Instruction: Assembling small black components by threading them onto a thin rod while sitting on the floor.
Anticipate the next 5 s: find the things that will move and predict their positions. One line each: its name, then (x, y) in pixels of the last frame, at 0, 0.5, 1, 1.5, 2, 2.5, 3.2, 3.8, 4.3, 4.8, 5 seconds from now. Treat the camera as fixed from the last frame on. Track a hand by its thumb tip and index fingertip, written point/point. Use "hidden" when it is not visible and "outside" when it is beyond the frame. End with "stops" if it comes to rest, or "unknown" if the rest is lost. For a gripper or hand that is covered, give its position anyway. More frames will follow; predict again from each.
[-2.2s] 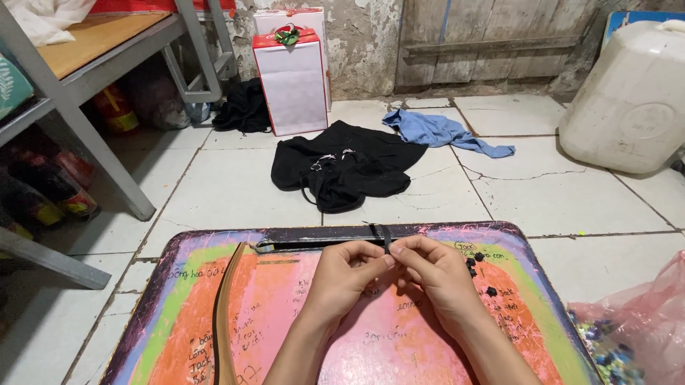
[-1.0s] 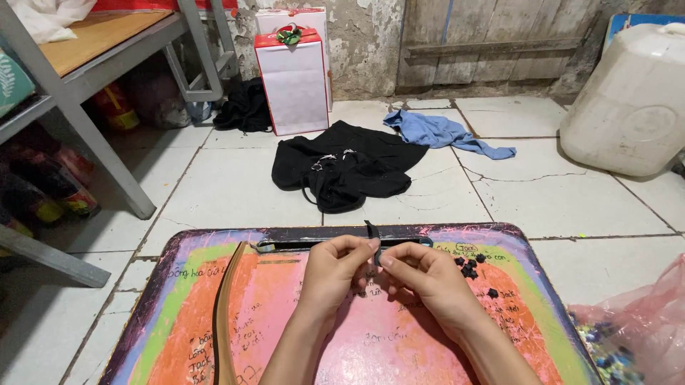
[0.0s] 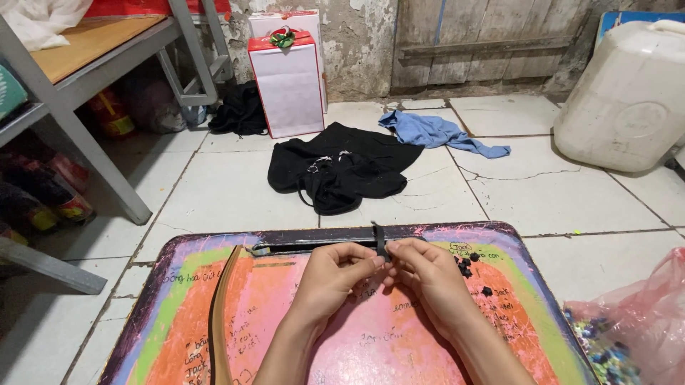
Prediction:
black paper strip: (381, 244) (379, 243) (383, 236) (381, 236) (377, 236) (379, 232) (406, 242) (391, 264) (388, 269) (422, 277) (425, 283)
left hand: (380, 261)/(380, 263) (374, 254)/(380, 260) (378, 247)/(384, 254) (384, 250)/(389, 254) (383, 250)/(387, 253) (386, 250)/(388, 252) (397, 243)/(398, 246) (389, 246)/(394, 256) (372, 246)/(379, 252) (369, 266)/(375, 270) (378, 267)/(379, 270)
right hand: (394, 248)/(383, 254) (400, 241)/(383, 250) (400, 243)/(385, 242) (396, 244)/(386, 245) (404, 238)/(387, 245) (397, 241)/(385, 247) (419, 239)/(405, 236) (410, 242)/(394, 245) (394, 261)/(379, 222) (385, 258)/(376, 257) (385, 257)/(378, 258)

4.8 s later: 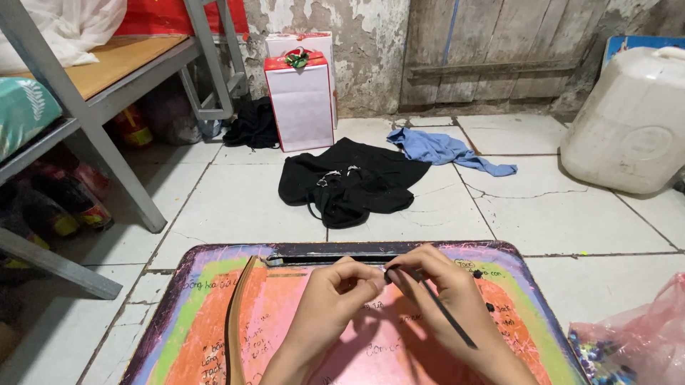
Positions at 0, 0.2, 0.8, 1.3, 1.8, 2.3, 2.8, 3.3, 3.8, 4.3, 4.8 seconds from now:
black paper strip: (430, 296) (433, 302) (409, 253) (396, 260) (397, 263) (397, 266) (394, 264) (400, 265) (401, 259) (393, 261) (400, 257)
left hand: (379, 284)/(385, 288) (388, 286)/(389, 289) (391, 296)/(392, 302) (389, 296)/(390, 299) (389, 300)/(388, 308) (388, 301)/(386, 309) (385, 299)/(385, 308) (383, 301)/(381, 312) (374, 279)/(384, 303) (380, 287)/(383, 299) (384, 287)/(386, 301)
right hand: (395, 277)/(386, 276) (395, 276)/(388, 277) (409, 266)/(401, 286) (399, 278)/(392, 288) (397, 281)/(393, 287) (396, 290)/(394, 292) (395, 282)/(393, 291) (393, 286)/(392, 296) (387, 288)/(386, 294) (390, 292)/(386, 285) (393, 285)/(392, 292)

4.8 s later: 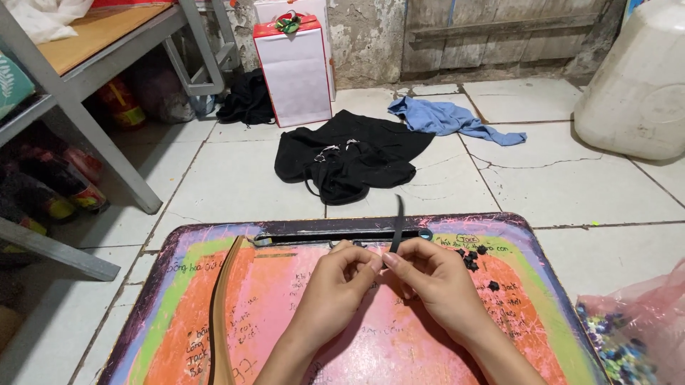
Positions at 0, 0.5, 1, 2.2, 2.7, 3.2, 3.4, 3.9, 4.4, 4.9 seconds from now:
black paper strip: (398, 230) (396, 230) (396, 228) (380, 234) (380, 235) (381, 226) (376, 224) (372, 230) (384, 226) (399, 229)
left hand: (380, 263)/(383, 277) (388, 274)/(385, 280) (385, 273)/(385, 283) (385, 271)/(383, 277) (384, 271)/(382, 276) (374, 248)/(384, 275) (369, 248)/(380, 272) (372, 253)/(377, 269) (380, 266)/(381, 266) (374, 263)/(381, 276)
right hand: (391, 260)/(390, 267) (392, 255)/(388, 270) (394, 251)/(386, 269) (391, 255)/(385, 266) (391, 254)/(385, 266) (392, 255)/(384, 257) (389, 262)/(381, 261) (387, 269)/(378, 251) (398, 255)/(388, 254) (393, 257)/(390, 264)

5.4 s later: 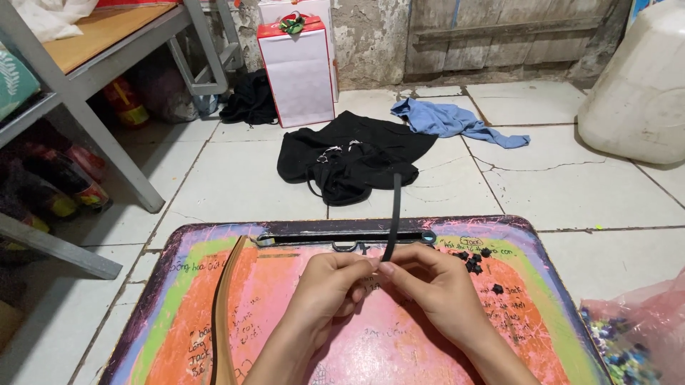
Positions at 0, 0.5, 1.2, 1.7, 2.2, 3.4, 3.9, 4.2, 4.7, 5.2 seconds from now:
black paper strip: (395, 220) (409, 222) (399, 222) (393, 227) (391, 234) (374, 226) (388, 225) (406, 220) (413, 226) (399, 226)
left hand: (371, 264)/(380, 273) (380, 267)/(381, 274) (385, 273)/(385, 281) (384, 271)/(384, 280) (385, 271)/(384, 280) (371, 249)/(378, 269) (384, 262)/(387, 264) (386, 268)/(387, 273) (376, 251)/(387, 272) (379, 259)/(383, 265)
right hand: (388, 272)/(382, 265) (395, 261)/(388, 266) (396, 257)/(389, 266) (395, 257)/(389, 263) (394, 258)/(388, 265) (388, 267)/(383, 254) (401, 254)/(391, 256) (395, 260)/(394, 263) stops

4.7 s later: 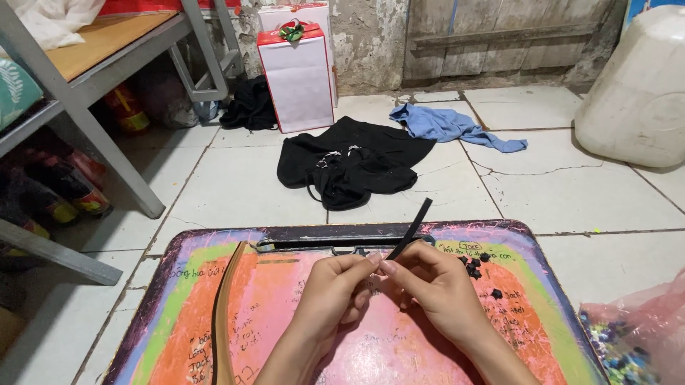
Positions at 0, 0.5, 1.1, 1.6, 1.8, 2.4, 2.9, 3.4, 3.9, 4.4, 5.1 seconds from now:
black paper strip: (411, 231) (397, 231) (394, 228) (392, 228) (391, 230) (387, 232) (373, 236) (383, 231) (403, 237) (401, 246) (395, 243)
left hand: (374, 256)/(386, 277) (377, 264)/(382, 270) (388, 270)/(388, 273) (385, 274)/(388, 275) (385, 274)/(387, 277) (371, 256)/(379, 281) (370, 259)/(384, 273) (385, 272)/(388, 270) (378, 265)/(383, 280) (373, 261)/(381, 275) (378, 270)/(384, 275)
right hand: (388, 268)/(388, 274) (392, 269)/(385, 261) (397, 257)/(389, 263) (393, 263)/(387, 267) (394, 262)/(389, 268) (388, 269)/(382, 268) (389, 271)/(383, 259) (398, 262)/(390, 261) (392, 264)/(392, 271) (387, 275)/(384, 274) (390, 267)/(386, 270)

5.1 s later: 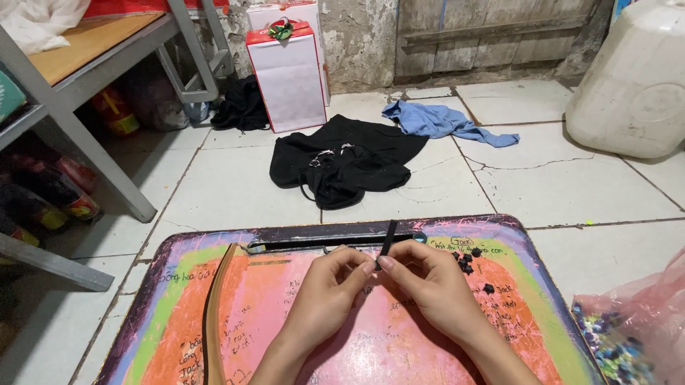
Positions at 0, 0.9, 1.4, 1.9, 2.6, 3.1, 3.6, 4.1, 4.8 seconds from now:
black paper strip: (387, 241) (386, 238) (380, 244) (372, 248) (380, 245) (381, 248) (388, 248) stops
left hand: (371, 268)/(378, 273) (375, 271)/(379, 275) (363, 252)/(368, 277) (365, 257)/(373, 274) (378, 269)/(381, 270) (381, 277)/(381, 280) (378, 278)/(379, 283) (366, 253)/(379, 284) (374, 266)/(381, 272)

